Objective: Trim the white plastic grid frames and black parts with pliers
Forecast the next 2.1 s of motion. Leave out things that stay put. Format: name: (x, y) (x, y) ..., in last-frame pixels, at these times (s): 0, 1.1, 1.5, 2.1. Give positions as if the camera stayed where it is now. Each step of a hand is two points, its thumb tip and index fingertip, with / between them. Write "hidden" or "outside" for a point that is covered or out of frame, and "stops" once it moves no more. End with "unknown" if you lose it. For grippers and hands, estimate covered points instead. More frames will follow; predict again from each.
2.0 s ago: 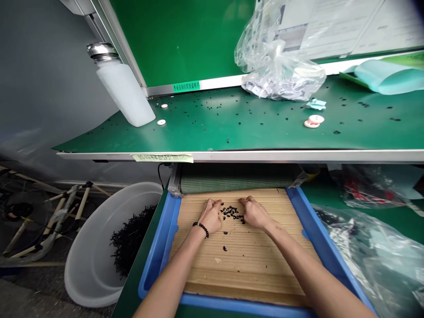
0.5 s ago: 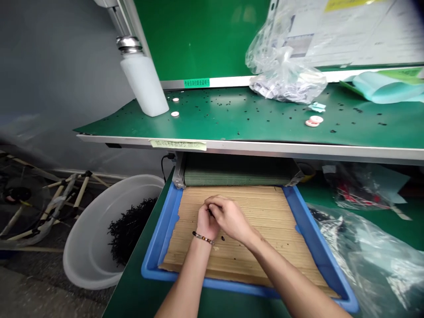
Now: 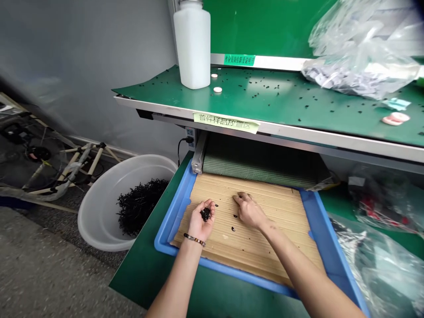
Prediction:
handful of small black plastic parts: (205, 214) (210, 217) (196, 218) (208, 212)
left hand: (205, 203)/(209, 201) (210, 205)/(215, 204) (196, 207)/(197, 204) (207, 203)/(214, 199)
right hand: (241, 211)/(233, 198) (229, 221)/(226, 222) (217, 206)/(214, 207) (316, 280)/(302, 273)

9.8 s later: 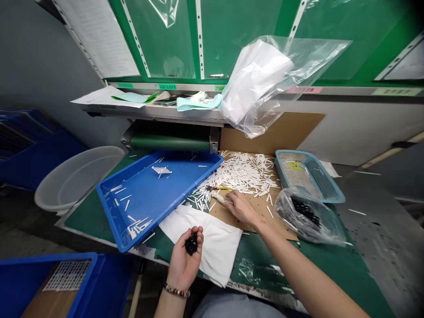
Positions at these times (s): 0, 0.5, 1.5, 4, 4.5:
handful of small black plastic parts: (191, 243) (204, 227) hidden (262, 246) (262, 246)
black and orange handled pliers: (292, 270) (292, 270) (296, 270) (314, 272) (329, 295)
left hand: (193, 232)/(194, 229) (208, 218)/(209, 215) (271, 239)/(273, 239) outside (270, 271)/(275, 271)
right hand: (229, 201)/(227, 198) (268, 221)/(257, 213) (325, 284)/(313, 279) (327, 280)/(308, 264) (355, 301)/(332, 279)

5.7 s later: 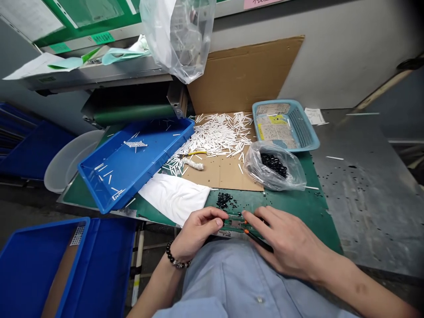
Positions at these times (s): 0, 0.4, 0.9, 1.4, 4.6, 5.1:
left hand: (224, 221)/(227, 219) (223, 223)/(226, 220) (223, 224)/(227, 223) (225, 224)/(219, 231) unknown

